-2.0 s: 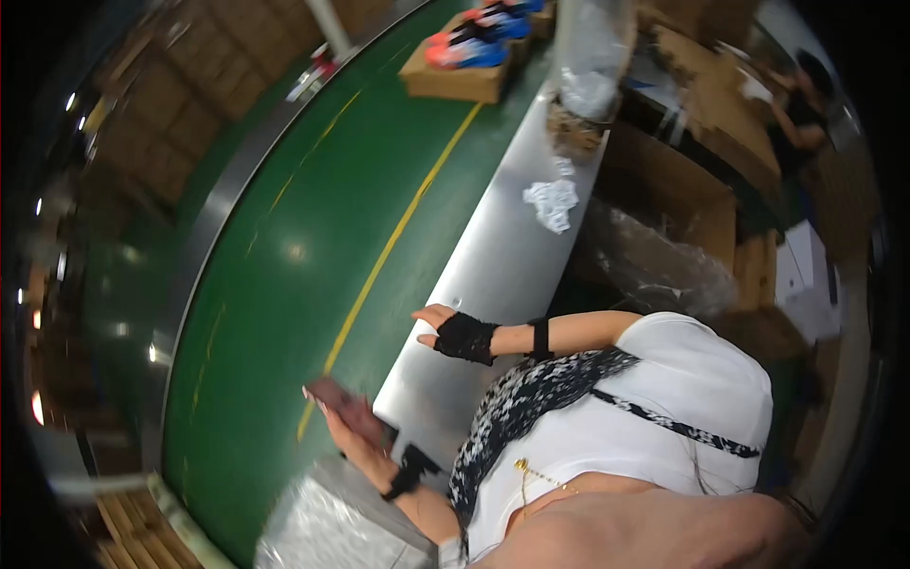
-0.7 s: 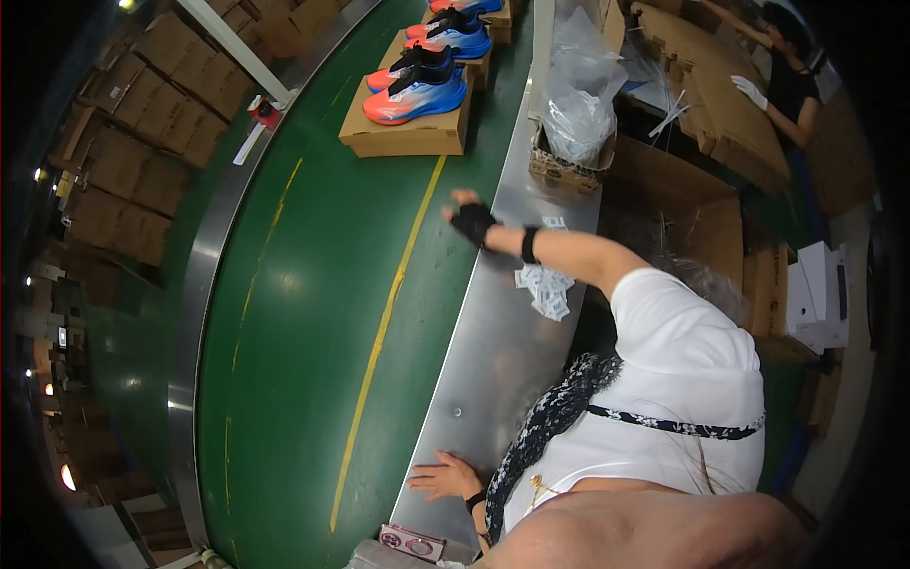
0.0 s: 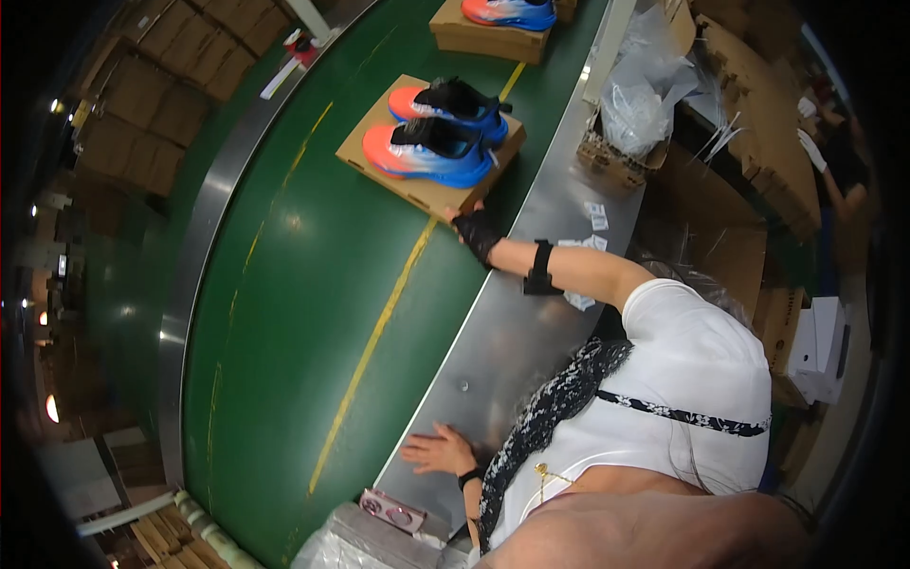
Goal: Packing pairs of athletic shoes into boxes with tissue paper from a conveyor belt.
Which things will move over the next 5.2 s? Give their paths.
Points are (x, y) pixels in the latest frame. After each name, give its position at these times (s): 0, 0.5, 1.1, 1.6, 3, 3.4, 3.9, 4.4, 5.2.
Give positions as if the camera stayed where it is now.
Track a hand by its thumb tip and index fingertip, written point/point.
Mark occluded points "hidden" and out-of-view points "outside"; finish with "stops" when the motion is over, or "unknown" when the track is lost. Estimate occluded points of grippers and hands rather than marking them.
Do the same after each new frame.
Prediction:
brown cardboard shoebox: (429, 159) (377, 366) (377, 366) (377, 366) (377, 366) (377, 366) (348, 387) (346, 408) (321, 394)
blue and orange sneaker: (427, 156) (377, 301) (423, 431) (456, 458) (469, 468) stops
blue and orange sneaker: (448, 110) (395, 247) (423, 411) (432, 429) (441, 432) stops
small white desiccant packet: hidden hidden hidden hidden hidden (374, 344) (331, 411) (331, 411) hidden
small white desiccant packet: hidden hidden hidden hidden hidden (371, 302) (403, 357) (407, 367) hidden
white patterned tissue sheet: hidden hidden hidden hidden hidden hidden (344, 561) (329, 565) (322, 387)
left hand: (438, 425)/(408, 440) (443, 403)/(411, 414) (369, 403)/(357, 392) (391, 419)/(379, 410) (394, 401)/(382, 389) (339, 497)/(331, 490) (368, 533)/(351, 542) outside (331, 415)/(302, 413)
right hand: (444, 211)/(479, 197) (430, 319)/(409, 291) (430, 435)/(408, 403) (496, 430)/(479, 421) (576, 204)/(572, 196) (374, 315)/(366, 297) (403, 372)/(394, 355) (402, 379)/(397, 367) (410, 187)/(403, 172)

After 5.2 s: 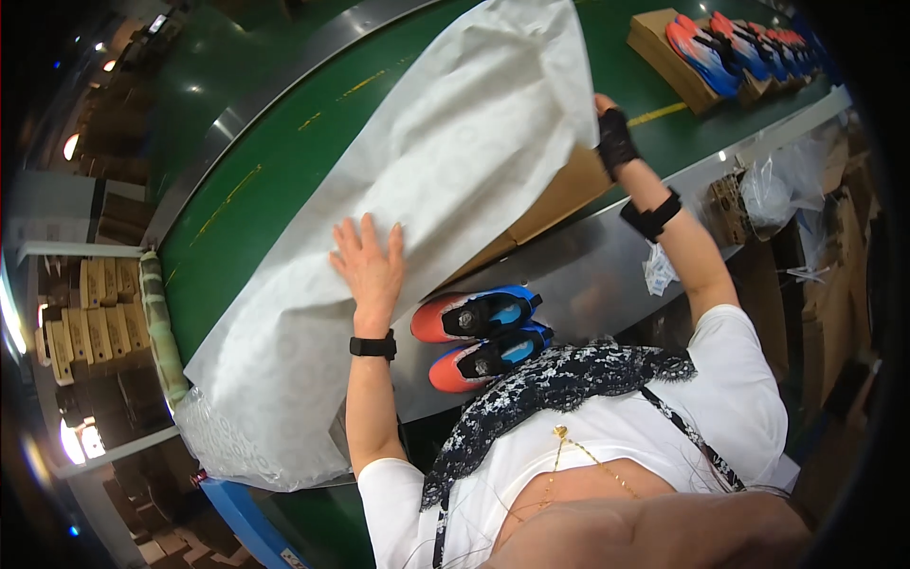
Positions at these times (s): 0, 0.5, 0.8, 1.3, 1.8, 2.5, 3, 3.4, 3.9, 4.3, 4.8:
brown cardboard shoebox: (547, 206) (547, 206) (547, 206) (547, 206) (547, 206) (547, 206) (547, 206) (547, 206) (547, 206) (445, 187) (432, 188)
blue and orange sneaker: (489, 358) (489, 358) (489, 358) (483, 360) (429, 172) hidden hidden hidden hidden hidden hidden
blue and orange sneaker: (473, 314) (473, 314) (473, 314) (473, 314) (473, 314) (473, 314) (477, 309) (421, 267) (429, 197) (425, 200) (488, 311)
white patterned tissue sheet: (412, 199) (481, 177) (483, 182) (472, 148) (478, 143) (481, 141) (455, 154) stops
left hand: (397, 232)/(368, 216) (371, 265)/(359, 240) (335, 289)/(303, 300) (413, 242)/(406, 240) (361, 283)/(357, 279) (472, 249)/(460, 231) (476, 346)/(451, 300) (435, 305)/(409, 279) (425, 202)/(441, 211) (429, 201)/(434, 212) (446, 369)/(435, 312)
right hand: (580, 107)/(578, 96) (664, 98)/(664, 98) (699, 105)/(694, 114) (521, 362)/(526, 352) (471, 184)/(467, 186) (501, 233)/(493, 229) (524, 320)/(514, 305) (464, 237)/(446, 189) (524, 258)/(524, 252) (511, 214)/(518, 221) (478, 230)/(462, 228)

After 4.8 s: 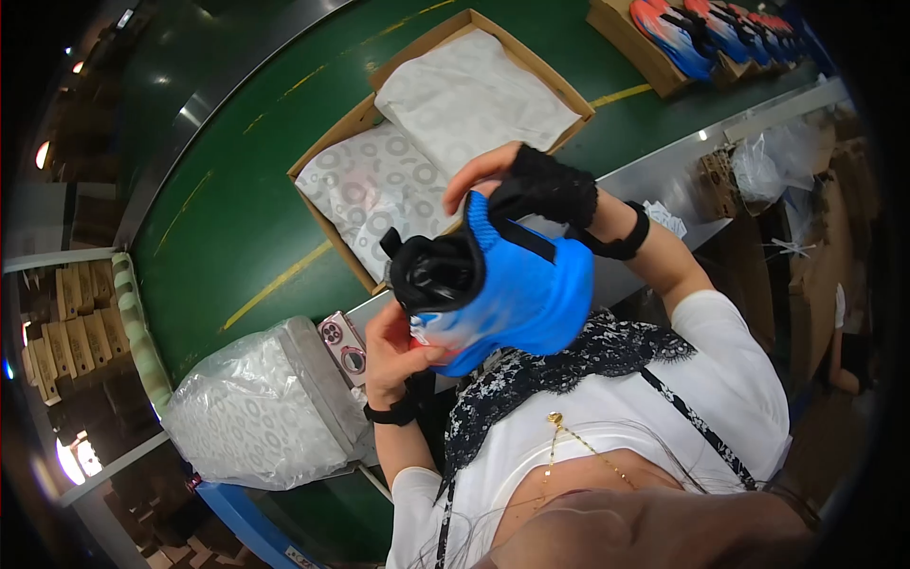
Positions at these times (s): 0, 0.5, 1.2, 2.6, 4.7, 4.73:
brown cardboard shoebox: (427, 149) (427, 149) (412, 158) (395, 175) hidden hidden
blue and orange sneaker: (491, 292) (523, 314) (389, 181) hidden hidden hidden
left hand: (443, 355)/(427, 293) (472, 374)/(471, 320) (399, 193)/(407, 194) (407, 246)/(413, 248) outside outside
right hand: (475, 202)/(455, 200) (450, 268)/(467, 274) (482, 195)/(486, 196) (490, 192)/(462, 177) (655, 551)/(652, 534) (642, 540)/(634, 531)

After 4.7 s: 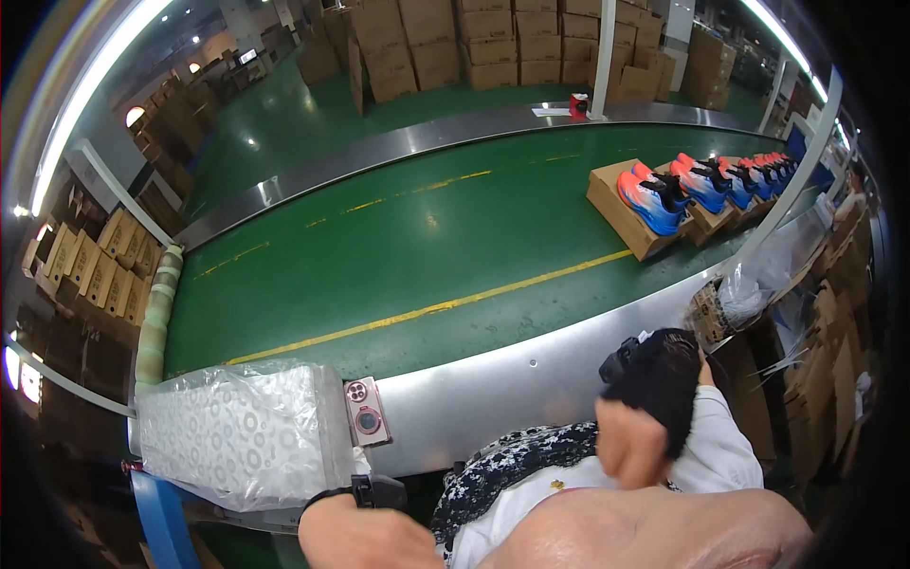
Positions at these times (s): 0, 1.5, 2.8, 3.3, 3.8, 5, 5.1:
brown cardboard shoebox: (631, 213) (631, 213) (631, 213) (631, 213) (631, 213) (548, 235) (546, 229)
blue and orange sneaker: (648, 203) (648, 203) (587, 253) (541, 322) (516, 389) (514, 397) (514, 397)
blue and orange sneaker: (663, 189) (663, 189) (616, 230) (572, 319) (509, 352) (498, 364) (498, 364)
left hand: outside (365, 291)/(372, 257) (491, 311)/(478, 286) (528, 274)/(521, 262) (503, 326)/(496, 311) (532, 255)/(523, 228) (524, 270)/(518, 241)
right hand: (636, 483)/(626, 489) (630, 274)/(628, 277) (598, 261)/(606, 255) (543, 304)/(547, 294) (517, 378)/(525, 367) (574, 288)/(595, 270) (589, 278)/(606, 267)

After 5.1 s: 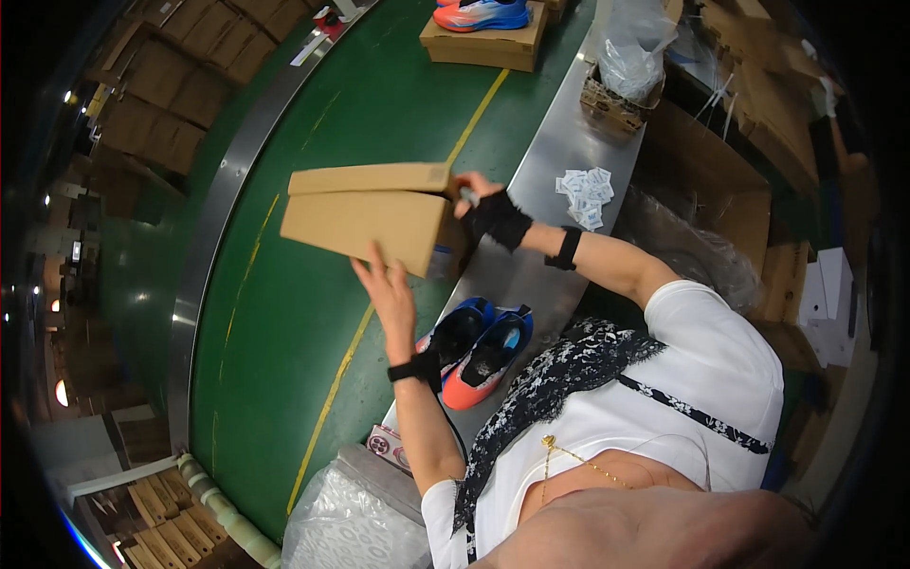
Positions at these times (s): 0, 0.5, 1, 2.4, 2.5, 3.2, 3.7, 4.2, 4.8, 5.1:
small white desiccant packet: (469, 196) (413, 255) (364, 308) hidden hidden hidden hidden hidden hidden hidden
brown cardboard shoebox: (373, 218) (386, 234) (363, 258) stops
blue and orange sneaker: (488, 357) (488, 357) (488, 357) (488, 357) (488, 357) (488, 357) (480, 369) (378, 262) hidden hidden
blue and orange sneaker: (454, 336) (454, 336) (454, 336) (454, 336) (454, 336) (454, 336) (454, 336) (454, 336) (443, 343) (380, 350)
white patterned tissue sheet: hidden hidden hidden (319, 347) (341, 293) (401, 220) (397, 216) (372, 221) (361, 230) (361, 230)
left hand: (392, 266)/(363, 245) (385, 336)/(363, 333) (338, 421)/(328, 414) (334, 276)/(311, 272) (360, 285)/(328, 277) (348, 357)/(349, 354) (365, 354)/(367, 348) (345, 328)/(345, 320) (451, 363)/(425, 356) (412, 374)/(386, 369)
right hand: (455, 209)/(462, 180) (505, 160)/(507, 168) (388, 251)/(383, 239) (387, 242)/(393, 242) (421, 173)/(431, 174) (522, 101)/(548, 82) (523, 347)/(523, 335) (394, 276)/(407, 268) (470, 329)/(472, 323) (406, 338)/(389, 333)

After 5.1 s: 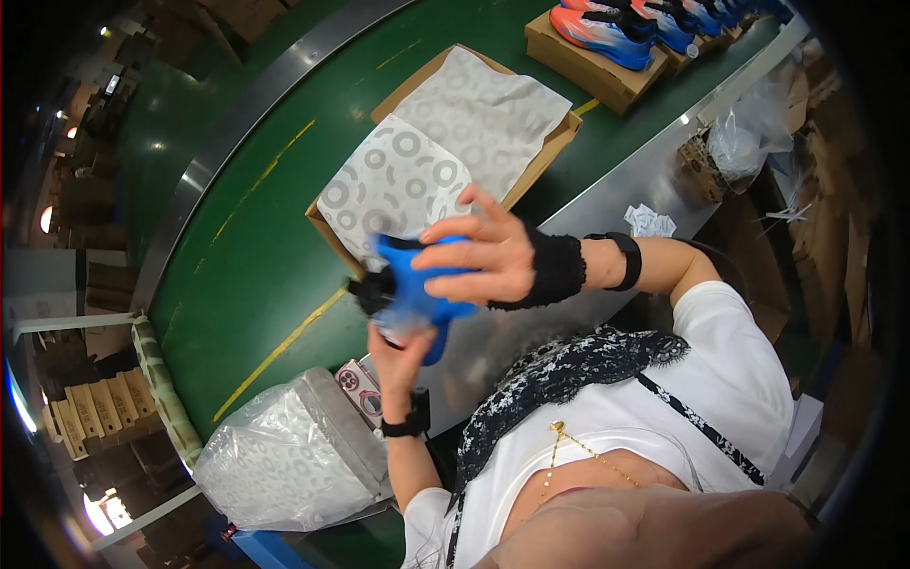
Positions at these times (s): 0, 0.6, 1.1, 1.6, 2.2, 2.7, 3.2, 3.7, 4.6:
brown cardboard shoebox: (441, 164) (427, 181) (380, 230) (382, 216) (259, 391) (344, 552) hidden hidden hidden
blue and orange sneaker: (412, 284) (406, 204) hidden hidden hidden hidden hidden hidden hidden
brown cardboard shoebox: (591, 68) (591, 68) (591, 68) (591, 68) (591, 68) (591, 68) (591, 68) (565, 82) (530, 118)
pair of blue and orange sneakers: (606, 33) (606, 33) (606, 33) (606, 33) (606, 33) (606, 33) (606, 33) (650, 45) (623, 266)
left hand: (430, 321)/(404, 304) (413, 225)/(429, 229) (359, 287)/(369, 284) (352, 276)/(374, 261) (263, 462)/(271, 418) (352, 557)/(344, 543) (306, 419)/(290, 424) (412, 304)/(388, 294) (443, 240)/(424, 223)
right hand: (461, 288)/(450, 277) (496, 211)/(497, 212) (465, 236)/(435, 229) (460, 221)/(429, 206) (469, 251)/(456, 221) (495, 272)/(484, 246) (529, 155)/(533, 153) (571, 110)/(572, 123) (528, 198)/(529, 159)

